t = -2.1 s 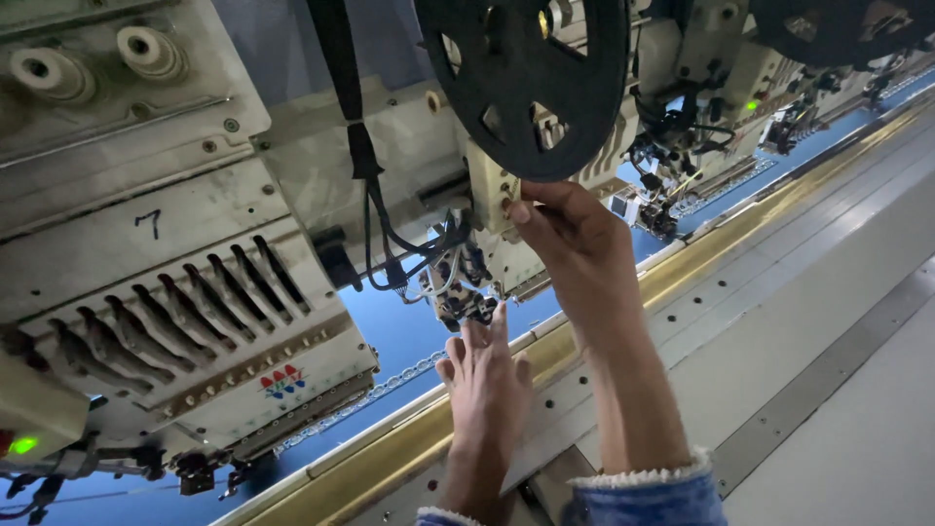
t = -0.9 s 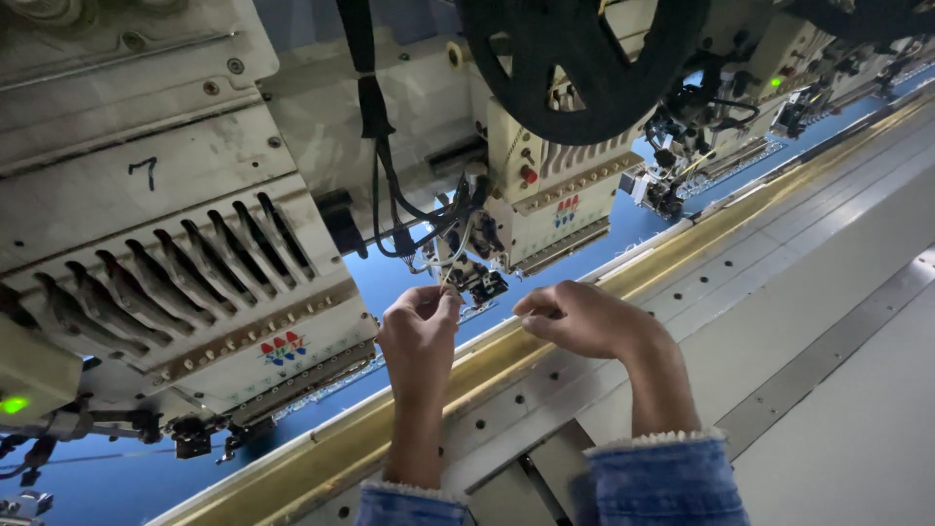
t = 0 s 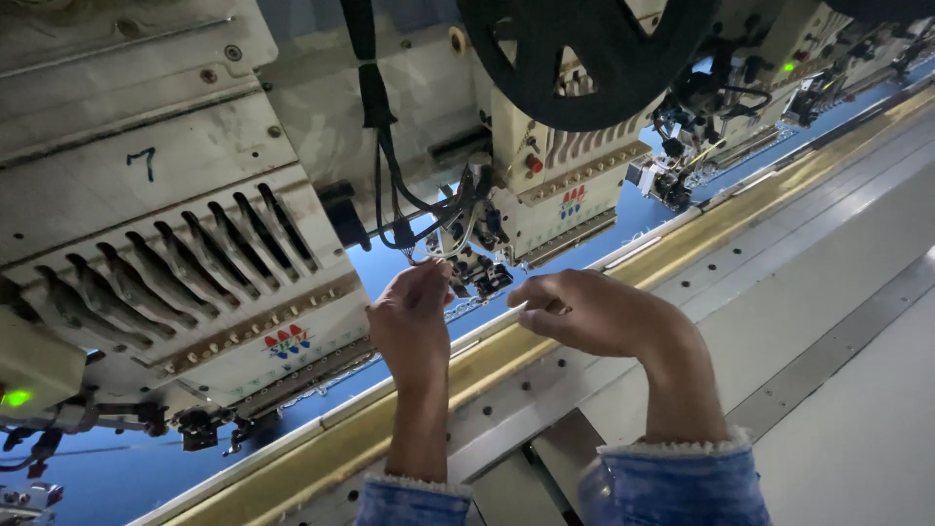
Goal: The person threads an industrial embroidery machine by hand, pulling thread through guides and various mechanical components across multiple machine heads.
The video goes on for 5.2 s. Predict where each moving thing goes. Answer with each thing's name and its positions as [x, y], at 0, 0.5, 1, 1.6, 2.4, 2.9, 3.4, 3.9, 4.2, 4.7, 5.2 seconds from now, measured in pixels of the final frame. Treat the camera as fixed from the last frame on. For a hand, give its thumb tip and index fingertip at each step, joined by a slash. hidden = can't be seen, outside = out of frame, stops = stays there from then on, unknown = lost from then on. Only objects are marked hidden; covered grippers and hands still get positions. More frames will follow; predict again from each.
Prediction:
thin white thread: [453, 272] [460, 277] [463, 281] [510, 209] [571, 201] [519, 222] [501, 224] [527, 279] [426, 521] hidden hidden
left hand: [444, 267]/[435, 259] [449, 265]/[439, 258] [446, 279]/[438, 271] [457, 266]/[452, 261] [555, 262]/[543, 235] [510, 244]/[520, 228] [494, 245]/[512, 239] [517, 295]/[529, 293] [428, 515]/[436, 512] outside [413, 525]/[358, 479]
right hand: [521, 317]/[505, 295] [508, 329]/[490, 304] [506, 322]/[492, 299] [572, 190]/[587, 165] [629, 152]/[666, 100] [653, 169]/[736, 12] [665, 178]/[742, 45] [695, 246]/[658, 273] [464, 524]/outside outside [440, 478]/[471, 419]

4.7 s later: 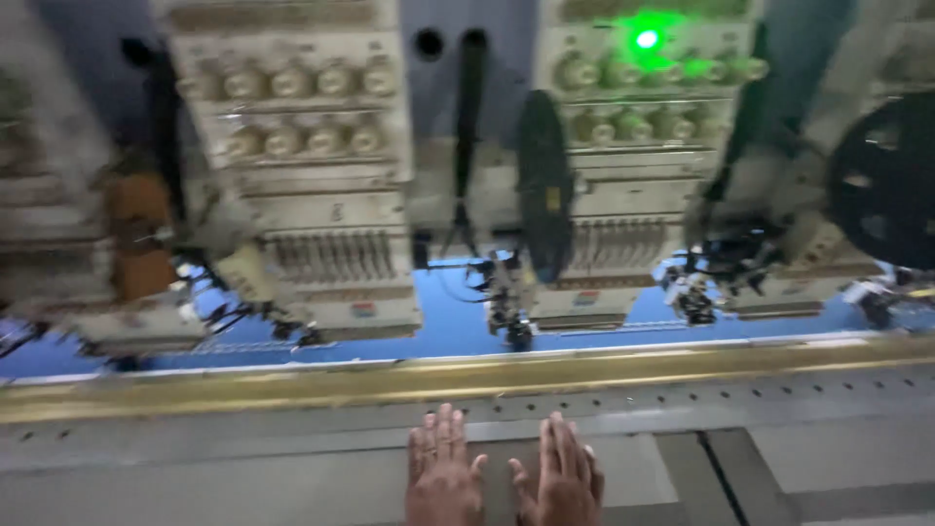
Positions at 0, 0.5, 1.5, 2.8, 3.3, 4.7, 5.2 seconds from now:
thin embroidery thread: hidden hidden hidden [525, 306] [530, 331] [527, 289] [527, 289]
left hand: [485, 453]/[456, 412] [618, 436]/[590, 395] [494, 429]/[495, 428] [517, 300]/[525, 305] [520, 332]/[524, 329] [518, 286]/[522, 303] [519, 289]/[523, 290]
right hand: [515, 461]/[548, 420] [645, 418]/[668, 395] [638, 399]/[649, 397] [566, 395]/[563, 400] [513, 364]/[507, 347] [536, 293]/[528, 301] [536, 293]/[529, 298]

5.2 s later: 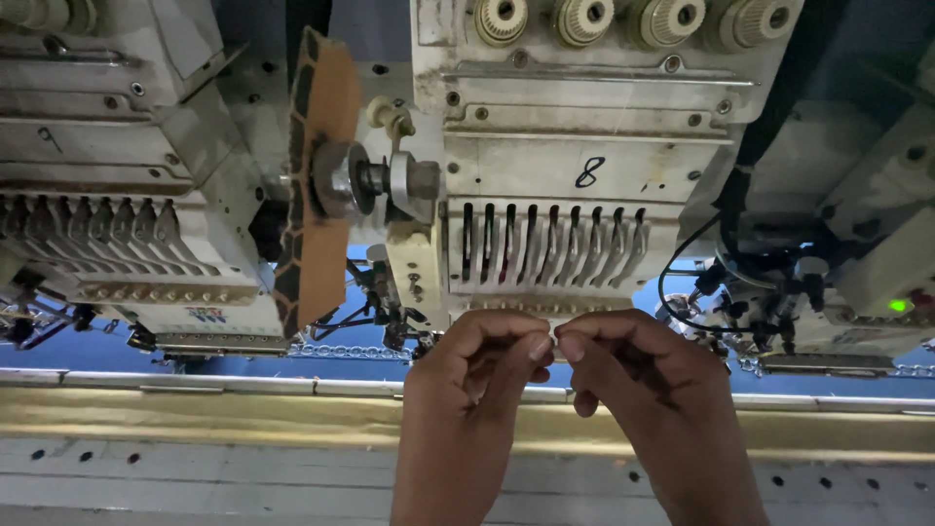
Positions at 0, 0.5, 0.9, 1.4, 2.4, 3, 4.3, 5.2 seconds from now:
thin embroidery thread: [554, 338] [535, 336] [530, 326] [548, 334] [540, 321] [580, 260] stops
left hand: [540, 340]/[547, 339] [511, 327]/[518, 363] [485, 321]/[493, 330] [526, 326]/[529, 377] [518, 324]/[536, 343] [560, 277]/[565, 248] [539, 274]/[562, 250] [536, 268]/[557, 261]
right hand: [570, 345]/[556, 349] [558, 350]/[549, 352] [571, 340]/[562, 337] [566, 344]/[557, 344] [563, 337]/[558, 337] [603, 267]/[603, 257] [602, 275]/[600, 262] [601, 266]/[601, 253]

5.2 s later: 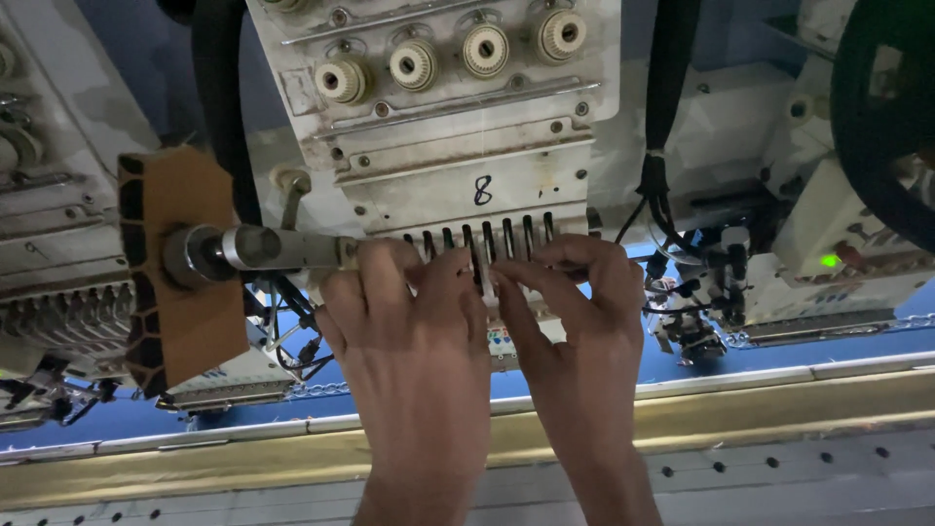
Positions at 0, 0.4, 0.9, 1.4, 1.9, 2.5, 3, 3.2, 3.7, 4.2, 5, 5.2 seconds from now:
thin embroidery thread: [484, 267] [486, 264] [485, 266] [479, 328] [500, 368] [493, 327] [489, 331] [487, 331] [498, 350] [522, 404] [507, 380] [510, 373]
left hand: [445, 288]/[460, 279] [450, 288]/[461, 286] [451, 273]/[462, 273] [457, 357]/[453, 351] [487, 382]/[498, 382] [483, 336]/[491, 340] [490, 334]/[489, 343] [485, 331]/[486, 347] [508, 360]/[505, 381] [513, 408]/[529, 422] [510, 389]/[493, 409] [498, 386]/[492, 410]
right hand: [509, 275]/[501, 264] [511, 279]/[501, 264] [511, 275]/[501, 263] [525, 349]/[465, 307] [513, 375]/[508, 375] [500, 329]/[496, 327] [493, 329]/[487, 323] [493, 329]/[488, 321] [513, 361]/[497, 339] [531, 406]/[527, 406] [511, 382]/[514, 380] [532, 364]/[535, 363]

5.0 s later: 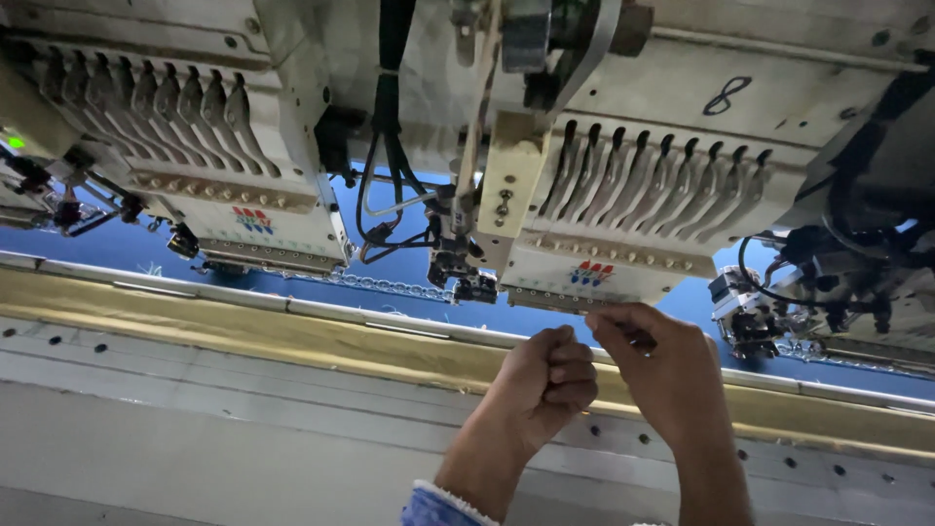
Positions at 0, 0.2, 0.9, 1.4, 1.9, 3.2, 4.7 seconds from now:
thin embroidery thread: [580, 323] [590, 317] [621, 317] [625, 319] [618, 320] [616, 326] [589, 374]
left hand: [572, 334]/[553, 348] [563, 327]/[554, 348] [592, 316]/[595, 330] [592, 327]/[605, 342] [581, 335]/[593, 354] [599, 357]/[608, 362] [581, 352]/[587, 361]
right hand: [595, 326]/[592, 325] [630, 314]/[625, 314] [664, 317]/[654, 317] [663, 320]/[654, 315] [661, 322]/[652, 317] [651, 322]/[644, 317] [590, 419]/[584, 424]

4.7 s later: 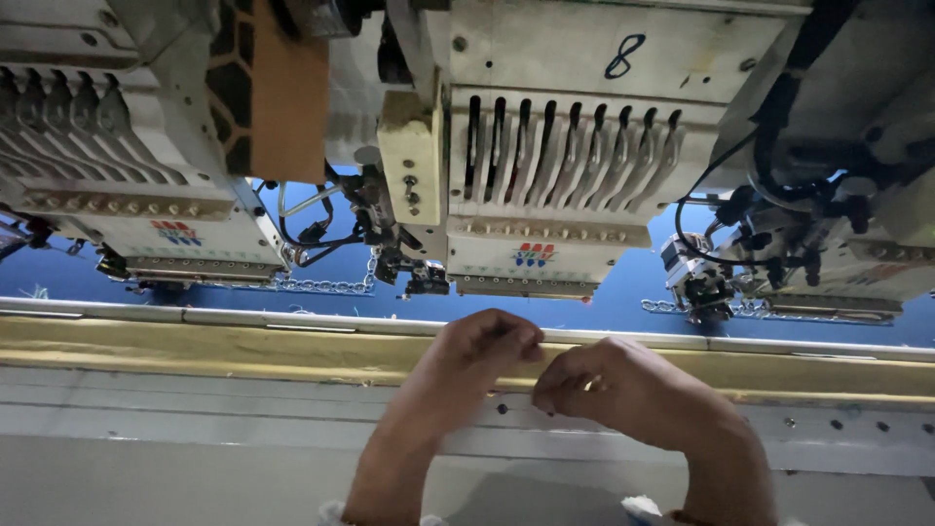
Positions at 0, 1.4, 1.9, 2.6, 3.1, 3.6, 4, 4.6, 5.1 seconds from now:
thin embroidery thread: [541, 355] [561, 324] [546, 324] [521, 354] [542, 341] [562, 348] [537, 353] [548, 333] [539, 344]
left hand: [528, 334]/[537, 342] [512, 345]/[516, 337] [510, 343]/[516, 335] [513, 342]/[515, 334] [536, 353]/[538, 370] [553, 325]/[561, 326] [534, 361]/[525, 381] [524, 330]/[533, 336] [530, 341]/[539, 339]
right hand: [546, 400]/[541, 405] [598, 306]/[614, 309] [580, 310]/[582, 307] [556, 325]/[552, 325] [551, 326]/[557, 305] [556, 431]/[558, 431] [536, 392]/[523, 372] [561, 327]/[552, 331] [531, 407]/[519, 335]

